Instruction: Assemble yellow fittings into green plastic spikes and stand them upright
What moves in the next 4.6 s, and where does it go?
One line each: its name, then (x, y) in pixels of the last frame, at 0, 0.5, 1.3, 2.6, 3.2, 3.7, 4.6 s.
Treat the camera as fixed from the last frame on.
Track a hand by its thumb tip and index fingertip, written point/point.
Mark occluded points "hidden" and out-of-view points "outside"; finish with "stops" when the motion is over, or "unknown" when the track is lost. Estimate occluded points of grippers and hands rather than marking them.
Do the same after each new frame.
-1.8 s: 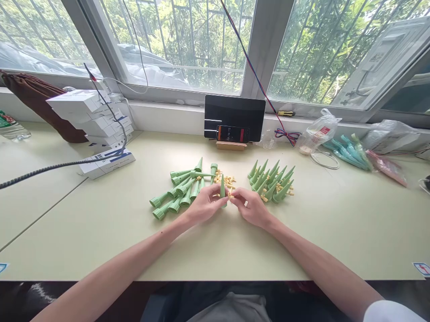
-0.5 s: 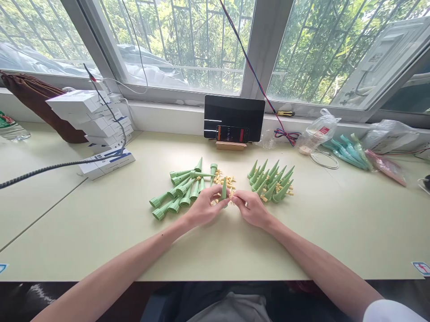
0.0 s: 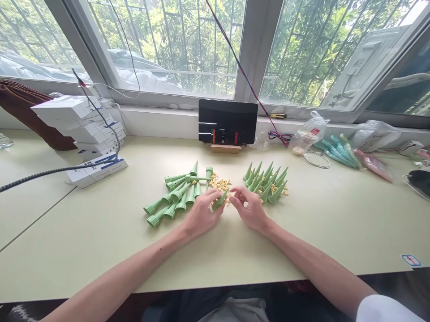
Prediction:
green plastic spike: (220, 199) (224, 206) (242, 185) (247, 176) stops
green plastic spike: (196, 179) (196, 179) (196, 179) (195, 180) (204, 174) (218, 190) (208, 187)
left hand: (225, 200)/(225, 203) (231, 210)/(234, 206) (225, 210)/(236, 210) (231, 216)/(236, 215) (225, 202)/(230, 219) (208, 182)/(216, 199) (212, 181)/(213, 186)
right hand: (231, 196)/(231, 196) (230, 198)/(231, 202) (248, 176)/(251, 182) (205, 182)/(209, 182) (215, 181)/(215, 183) (231, 192)/(226, 189) (217, 207)/(219, 206)

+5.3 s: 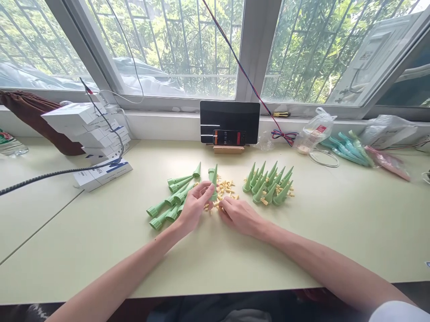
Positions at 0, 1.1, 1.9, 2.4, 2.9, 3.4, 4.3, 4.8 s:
green plastic spike: (214, 183) (218, 190) (218, 191) (219, 191) (217, 190) (217, 189) stops
small yellow fitting: (219, 204) (229, 195) stops
left hand: (216, 186)/(217, 189) (221, 192)/(221, 197) (222, 192)/(221, 199) (223, 192)/(222, 199) (222, 191)/(220, 197) (221, 191)/(220, 194) (224, 193)/(223, 190) (227, 198)/(227, 191)
right hand: (221, 210)/(224, 213) (232, 199)/(230, 196) (232, 200)/(227, 199) (233, 199)/(229, 198) (232, 198)/(226, 194) (230, 198)/(224, 191) (232, 196)/(226, 195) (232, 194)/(227, 189)

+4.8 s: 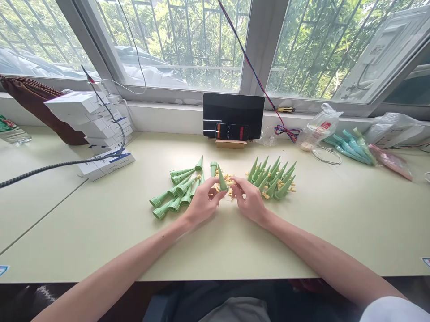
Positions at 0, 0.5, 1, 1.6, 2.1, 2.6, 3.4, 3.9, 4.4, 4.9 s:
right hand: (233, 187)/(229, 181) (233, 186)/(229, 190) (233, 186)/(233, 194) (234, 185)/(239, 197) (234, 185)/(232, 186) (232, 186)/(232, 186) (235, 186)/(241, 197) (230, 189)/(228, 182) (231, 191)/(226, 184) (231, 193)/(230, 194)

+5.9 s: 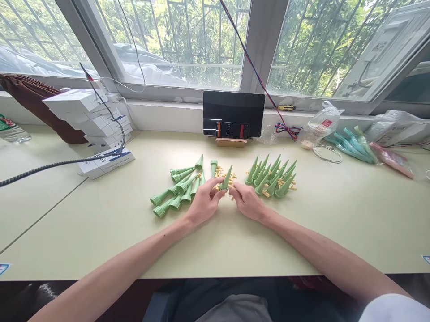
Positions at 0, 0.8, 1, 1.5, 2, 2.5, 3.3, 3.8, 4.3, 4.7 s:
right hand: (231, 188)/(237, 198) (232, 186)/(237, 199) (233, 186)/(238, 199) (234, 185)/(242, 199) (236, 182)/(236, 191) (234, 184)/(232, 185) (236, 182)/(234, 183) (238, 182)/(235, 187) (235, 183)/(234, 181) (233, 185)/(230, 177)

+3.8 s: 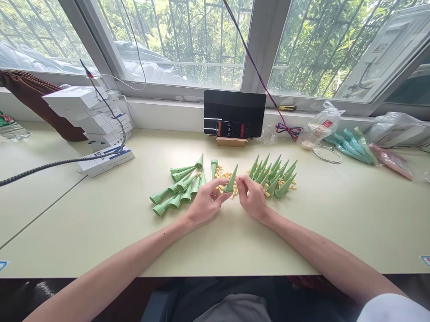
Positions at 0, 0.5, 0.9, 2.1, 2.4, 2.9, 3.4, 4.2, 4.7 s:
green plastic spike: (231, 181) (226, 175) (225, 174) (225, 176) (227, 176) (223, 173) (225, 175) stops
left hand: (233, 194)/(232, 184) (230, 188)/(228, 183) (230, 186)/(228, 182) (229, 187)/(228, 184) (230, 188)/(229, 183) (224, 181)/(224, 181) (227, 185)/(228, 182) (231, 190)/(229, 181) (233, 192)/(230, 183)
right hand: (238, 181)/(235, 187) (235, 182)/(234, 181) (234, 184)/(230, 176) (233, 186)/(227, 181) (233, 187)/(229, 185) (234, 184)/(232, 180) (237, 182)/(233, 185) (238, 180)/(237, 190) (237, 181)/(236, 188)

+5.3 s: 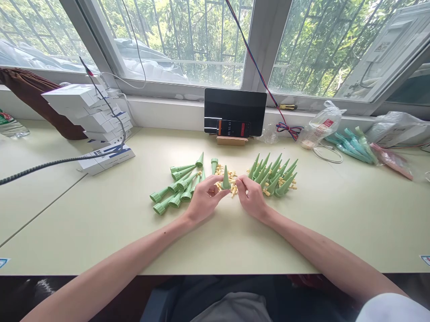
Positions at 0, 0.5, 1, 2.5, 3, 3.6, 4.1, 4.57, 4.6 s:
right hand: (238, 180)/(236, 188) (238, 181)/(238, 191) (239, 181)/(246, 194) (237, 181)/(243, 193) (237, 182)/(245, 194) (233, 183)/(230, 183) (233, 183)/(231, 187) (232, 186)/(233, 192) (232, 187)/(233, 192)

